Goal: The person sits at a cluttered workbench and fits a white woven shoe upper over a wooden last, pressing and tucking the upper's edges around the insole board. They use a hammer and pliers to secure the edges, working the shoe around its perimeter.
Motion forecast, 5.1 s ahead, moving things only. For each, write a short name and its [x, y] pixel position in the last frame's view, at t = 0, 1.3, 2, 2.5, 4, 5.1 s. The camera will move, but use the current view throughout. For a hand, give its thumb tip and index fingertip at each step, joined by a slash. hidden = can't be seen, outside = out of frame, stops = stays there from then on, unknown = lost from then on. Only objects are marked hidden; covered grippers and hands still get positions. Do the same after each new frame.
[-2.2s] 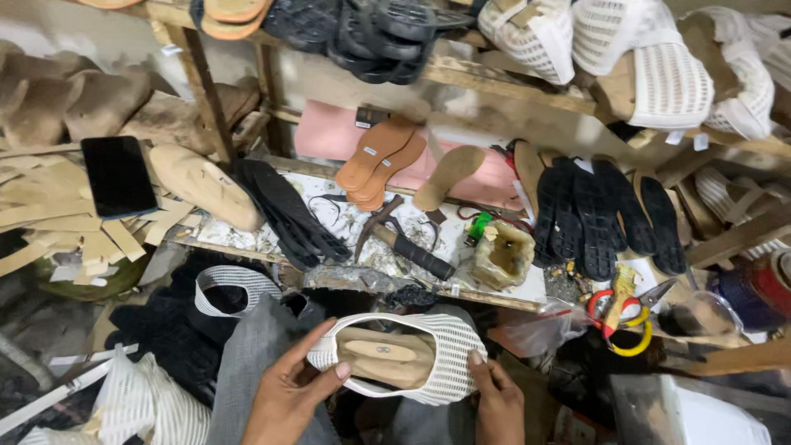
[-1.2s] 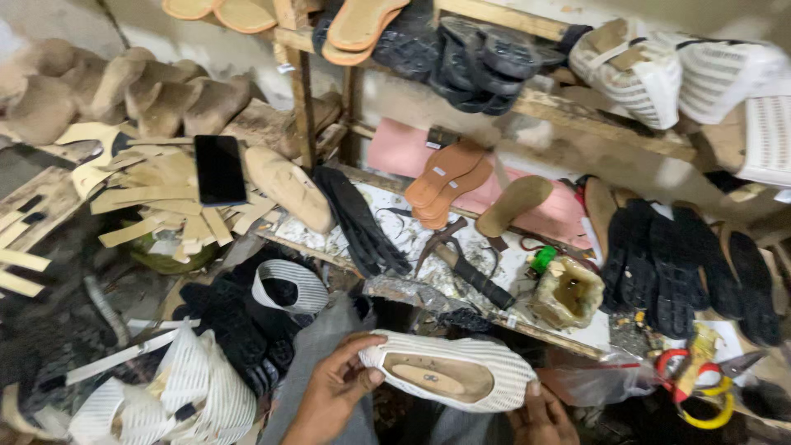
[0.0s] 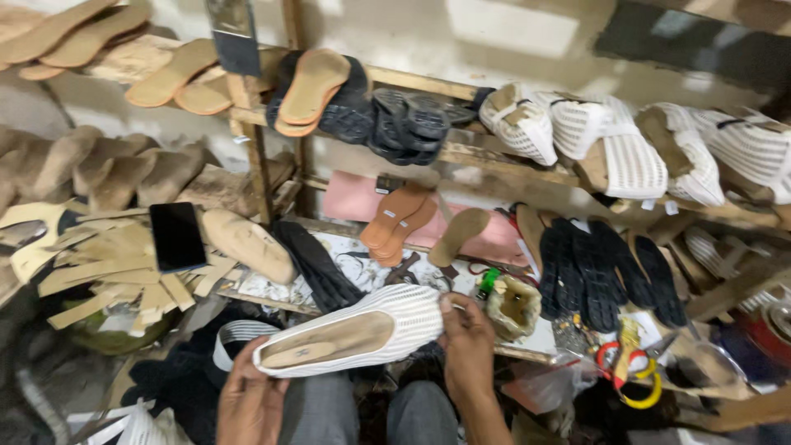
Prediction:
white woven shoe on wooden last: [352, 333] [396, 342] [380, 344] [380, 347] [363, 344] [352, 327]
left hand: [259, 363]/[264, 339] [293, 338]/[308, 330] [320, 361]/[316, 334] [312, 357]/[294, 317] [292, 344]/[286, 327] [279, 354]/[272, 336]
right hand: [445, 301]/[440, 299] [478, 340]/[467, 331] [463, 340]/[459, 332] [460, 345]/[456, 338] [451, 346]/[445, 342] [443, 309]/[438, 305]

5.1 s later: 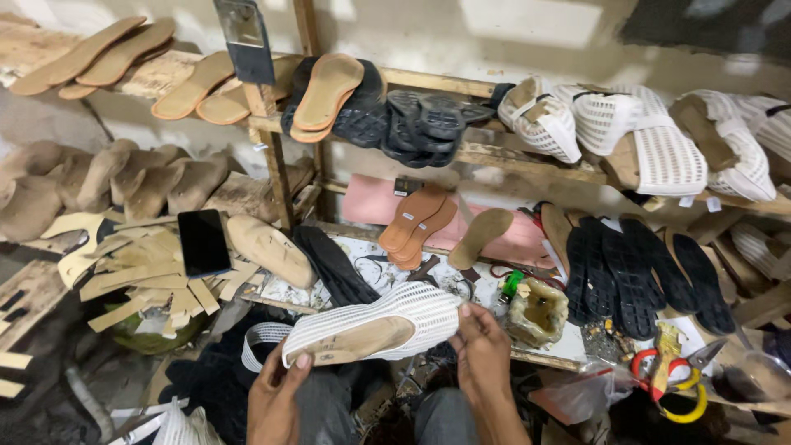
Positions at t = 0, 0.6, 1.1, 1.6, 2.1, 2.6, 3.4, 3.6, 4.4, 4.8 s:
white woven shoe on wooden last: [374, 328] [365, 319] [379, 329] [390, 340] [331, 346] [346, 368] [321, 346] [325, 341] [340, 358] [354, 370]
dark metal pliers: [406, 293] [406, 293] [406, 293] [406, 293] [406, 293] [406, 293] [424, 270] [427, 271] [389, 331] [401, 322]
left hand: [304, 354]/[297, 337] [297, 361]/[282, 338] [298, 368]/[288, 350] [401, 382]/[371, 337] [330, 350]/[311, 318] [343, 322]/[338, 296] [314, 291]/[311, 268] [312, 285]/[311, 267] [349, 316]/[345, 281] [371, 331]/[364, 290]
right hand: [465, 310]/[460, 306] [449, 282]/[444, 281] [453, 283]/[449, 282] [412, 322]/[409, 313] [317, 374]/[329, 324] [445, 312]/[434, 286] [430, 286]/[435, 275] [439, 283]/[441, 271] [377, 321]/[375, 329] [398, 312]/[399, 320]

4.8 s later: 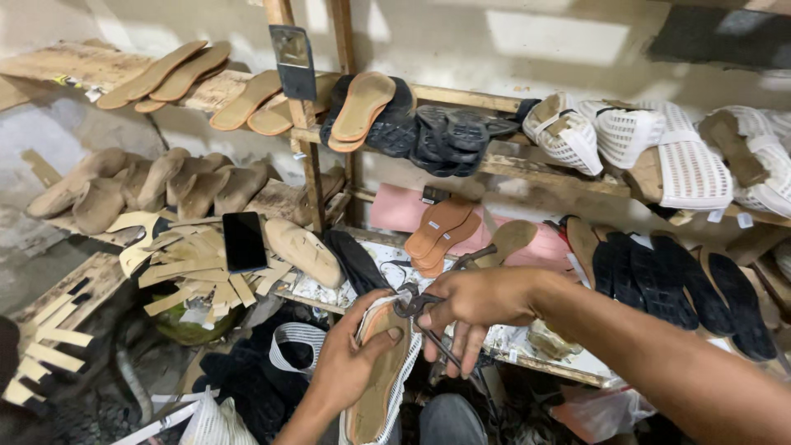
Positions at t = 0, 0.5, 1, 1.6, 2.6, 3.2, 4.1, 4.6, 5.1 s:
white woven shoe on wooden last: [379, 373] [367, 376] [344, 385] [366, 373] [398, 380] [392, 378] [347, 360] [427, 381] outside
hammer with black-wrapped handle: [477, 261] [477, 261] [477, 261] [477, 261] [449, 350] [446, 352] [472, 309] stops
dark metal pliers: [428, 326] [384, 315] [347, 331] [442, 302] [444, 316] stops
left hand: [397, 336]/[391, 296] [378, 330]/[372, 287] [339, 308]/[350, 312] [354, 312]/[363, 302] [408, 344]/[404, 302] [397, 345]/[384, 295] [301, 340]/[285, 329] [354, 375]/[357, 344] [396, 409]/[407, 386]
right hand: [424, 319]/[425, 327] [392, 332]/[406, 332] [364, 352]/[373, 339] [436, 316]/[445, 300] [435, 350]/[450, 325] [427, 362]/[432, 331] [449, 326]/[450, 308] [423, 348]/[416, 302] [407, 424]/[413, 380]

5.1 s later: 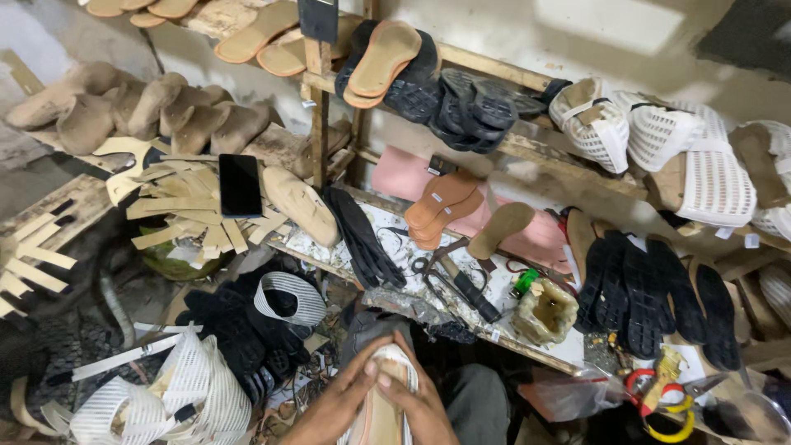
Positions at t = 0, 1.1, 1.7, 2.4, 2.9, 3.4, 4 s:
white woven shoe on wooden last: [381, 405] [389, 412] [388, 420] [377, 424] [373, 427] [382, 437] [379, 441]
left hand: [375, 360]/[388, 342] [395, 398]/[393, 353] [396, 400]/[393, 360] [373, 406]/[370, 370] [355, 414]/[352, 385] [392, 410]/[391, 364] [391, 413]/[391, 375]
right hand: [383, 375]/[395, 337] [404, 379]/[399, 355] [406, 394]/[396, 365] [398, 412]/[401, 379] [388, 428]/[397, 394] [391, 397]/[401, 375] [395, 397]/[392, 385]

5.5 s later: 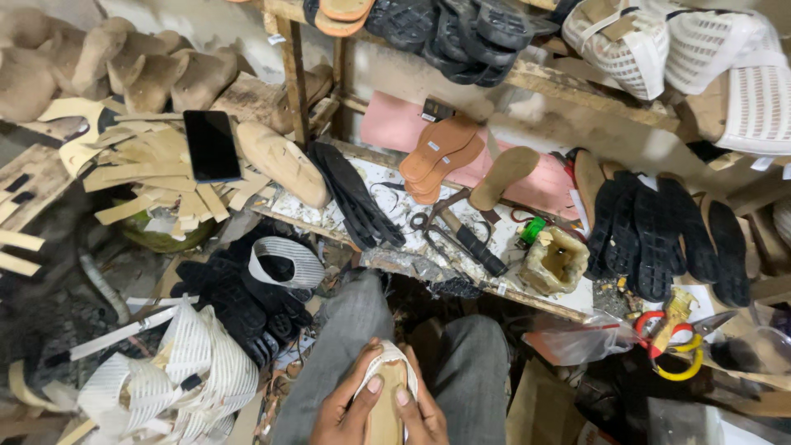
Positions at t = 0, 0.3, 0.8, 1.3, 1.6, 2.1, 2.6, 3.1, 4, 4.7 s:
white woven shoe on wooden last: [387, 400] [379, 401] [381, 400] [386, 406] [382, 406] [376, 404] [376, 411] [369, 420] [375, 417] [374, 410]
left hand: [377, 381]/[381, 352] [360, 382]/[369, 352] [364, 394]/[356, 375] [369, 402]/[364, 405] [366, 414]/[374, 401] [370, 417]/[365, 400] [362, 395]/[359, 366] [369, 399]/[385, 352] [377, 396]/[392, 353] [377, 395]/[391, 351]
right hand: [398, 390]/[407, 353] [401, 392]/[402, 355] [403, 399]/[404, 359] [407, 401]/[410, 363] [400, 399]/[402, 359] [393, 396]/[396, 361] [400, 401]/[401, 364] [396, 409]/[398, 372] [399, 409]/[402, 406] [382, 425]/[394, 404]

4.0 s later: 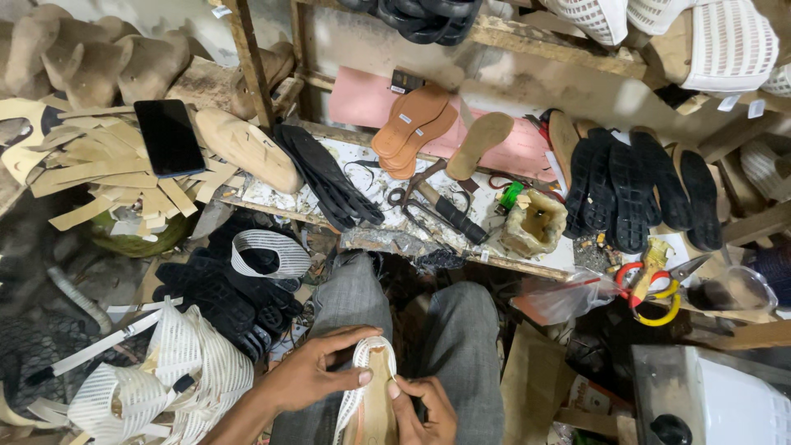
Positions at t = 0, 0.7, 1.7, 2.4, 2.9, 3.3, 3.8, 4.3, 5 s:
white woven shoe on wooden last: [370, 398] [368, 392] [360, 378] [405, 282] [418, 311] [419, 319] [409, 317] [399, 328] [405, 327]
left hand: [368, 378]/[381, 335] [368, 377]/[379, 332] [356, 359]/[366, 317] [386, 285]/[372, 255] [362, 335]/[354, 300] [363, 345]/[357, 299] [359, 337]/[348, 297] [356, 338]/[341, 306] [366, 345]/[346, 305]
right hand: [393, 387]/[396, 385] [377, 405]/[387, 384] [369, 367]/[383, 339] [375, 318]/[387, 252] [382, 340]/[370, 292] [373, 348]/[367, 300] [371, 343]/[377, 327] [358, 335]/[377, 305] [392, 286]/[396, 276]

